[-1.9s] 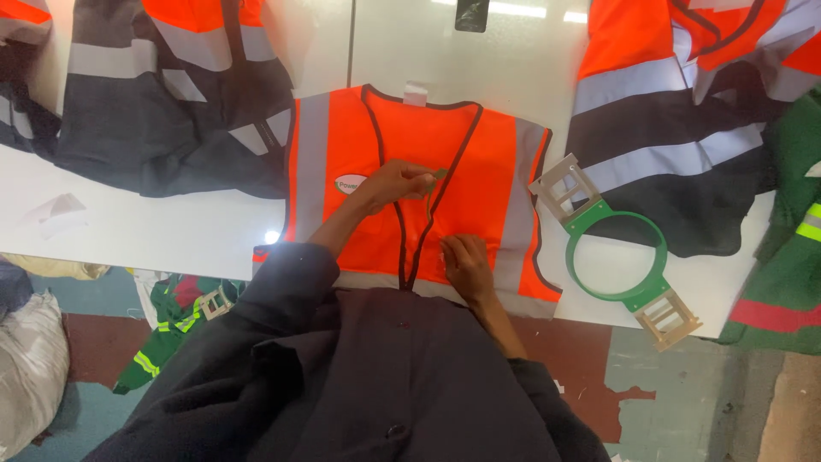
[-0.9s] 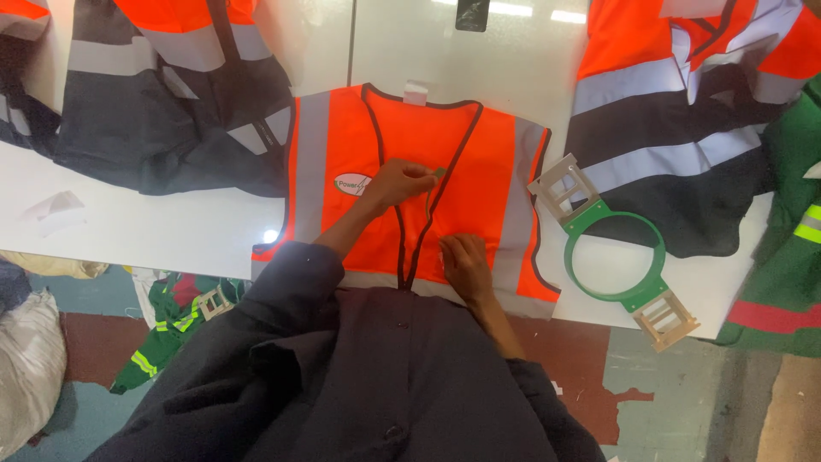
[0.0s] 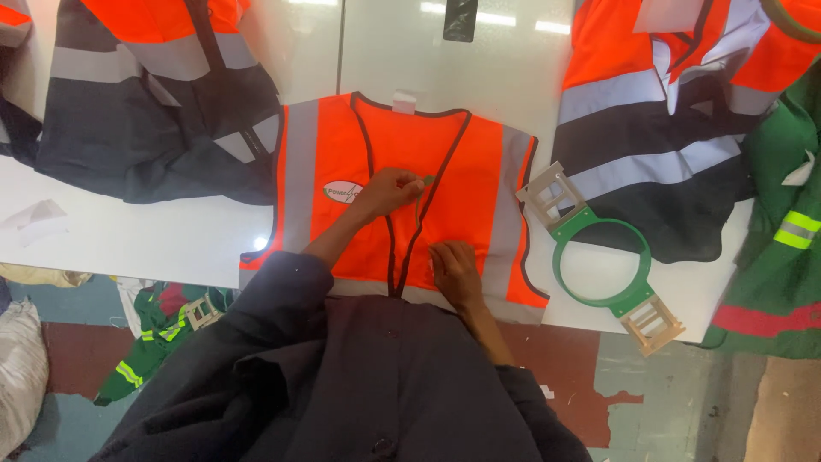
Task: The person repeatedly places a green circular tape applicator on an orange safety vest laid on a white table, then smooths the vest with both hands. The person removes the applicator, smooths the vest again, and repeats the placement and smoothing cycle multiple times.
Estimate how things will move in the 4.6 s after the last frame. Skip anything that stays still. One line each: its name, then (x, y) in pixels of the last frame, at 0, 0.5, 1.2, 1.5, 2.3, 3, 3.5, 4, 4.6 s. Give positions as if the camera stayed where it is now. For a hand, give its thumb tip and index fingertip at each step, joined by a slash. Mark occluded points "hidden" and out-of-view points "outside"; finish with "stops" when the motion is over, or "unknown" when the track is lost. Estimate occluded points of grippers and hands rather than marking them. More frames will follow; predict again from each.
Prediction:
left hand: (422, 184)/(420, 192) (419, 184)/(418, 196) (426, 192)/(428, 173) (447, 173)/(445, 137) (287, 286)/(307, 256) (428, 224)/(426, 178) (402, 230)/(398, 213) (403, 228)/(397, 213) (376, 287)/(377, 281)
right hand: (432, 252)/(433, 248) (431, 253)/(433, 247) (440, 244)/(453, 229) (468, 194)/(492, 168) (458, 306)/(478, 277) (456, 268)/(496, 238) (456, 248)/(500, 216) (449, 244)/(499, 213) (438, 291)/(472, 251)

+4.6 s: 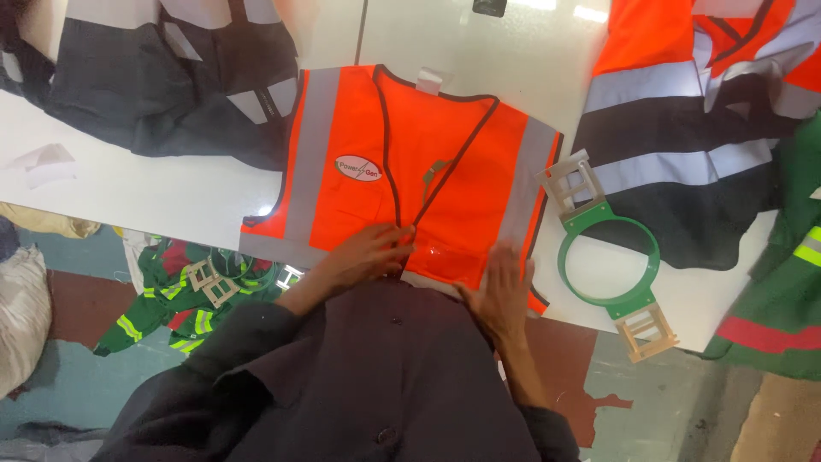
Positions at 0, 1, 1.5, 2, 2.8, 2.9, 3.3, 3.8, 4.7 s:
orange safety vest with oval logo: (412, 186) (405, 191) (408, 188) (413, 200) (419, 191) (417, 188) (417, 184) (415, 184) (411, 204)
left hand: (393, 276)/(394, 270) (357, 279)/(376, 247) (340, 261)/(363, 236) (344, 264)/(364, 244) (392, 122)/(376, 74) (392, 124)/(377, 77) (391, 121)/(376, 75) (386, 124)/(377, 81) (503, 113)/(501, 115)
right hand: (455, 285)/(495, 247) (453, 300)/(463, 269) (471, 293)/(468, 267) (472, 308)/(473, 278) (495, 147)/(521, 111) (496, 150)/(521, 114) (502, 146)/(521, 111) (582, 233)/(628, 235) (557, 147)/(559, 146)

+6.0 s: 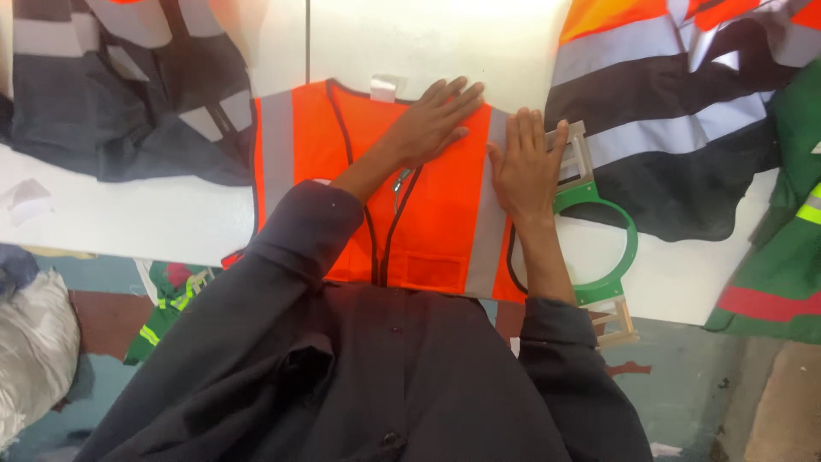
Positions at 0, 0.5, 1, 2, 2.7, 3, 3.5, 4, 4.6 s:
green hoop with metal brackets: (589, 243) (589, 243) (590, 241) (471, 219) (443, 204) stops
left hand: (468, 135)/(479, 98) (463, 134)/(477, 103) (458, 127)/(468, 94) (325, 147)/(358, 137) (335, 169)/(341, 160) (337, 172)/(342, 162) (340, 170)/(344, 162) (332, 172)/(339, 166) (327, 170)/(329, 162)
right hand: (488, 147)/(512, 120) (488, 150)/(514, 118) (517, 167)/(548, 141) (516, 212)/(520, 192) (482, 202)/(485, 182) stops

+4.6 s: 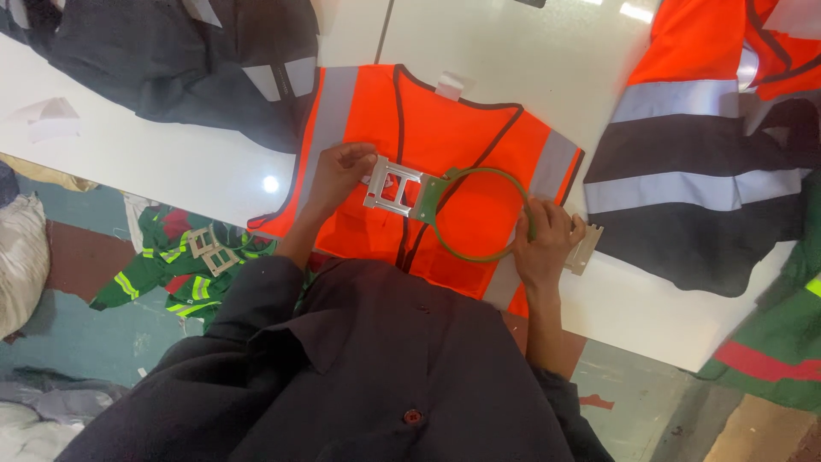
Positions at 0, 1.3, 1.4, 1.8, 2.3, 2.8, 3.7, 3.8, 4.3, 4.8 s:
left hand: (370, 157)/(372, 149) (373, 177)/(375, 163) (374, 176)/(375, 161) (376, 178)/(377, 161) (460, 200)/(471, 174) (448, 201)/(469, 168) (368, 227)/(362, 204) (359, 256)/(360, 231) (336, 265)/(354, 249) (360, 258)/(369, 235)
right hand: (522, 216)/(529, 201) (515, 227)/(529, 211) (519, 228)/(530, 210) (523, 226)/(528, 207) (513, 212)/(521, 190) (518, 215)/(518, 188) (479, 270)/(505, 256) (473, 302)/(491, 280) (484, 299)/(485, 288) (500, 279)/(516, 262)

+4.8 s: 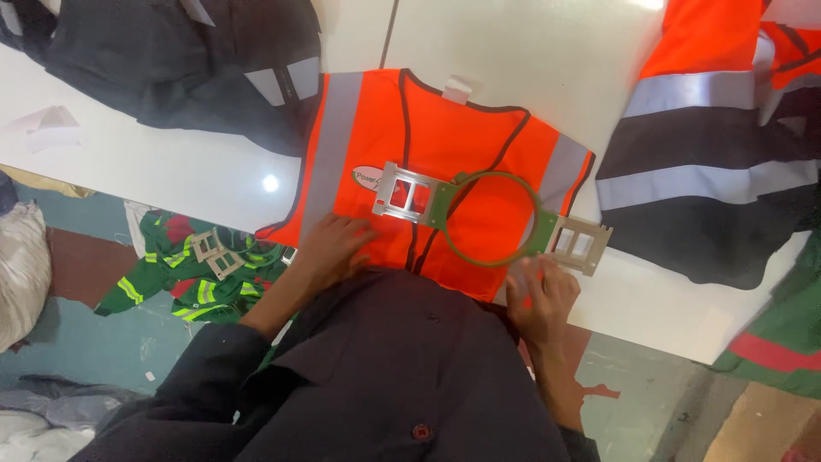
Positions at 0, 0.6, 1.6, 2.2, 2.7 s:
left hand: (368, 258)/(377, 235) (463, 194)/(485, 163) (465, 185)/(484, 159) (461, 187)/(480, 160) (464, 191)/(478, 166)
right hand: (510, 278)/(527, 261) (534, 214)/(541, 185) (530, 263)/(544, 260) (535, 261)/(538, 261) (530, 219)/(543, 209)

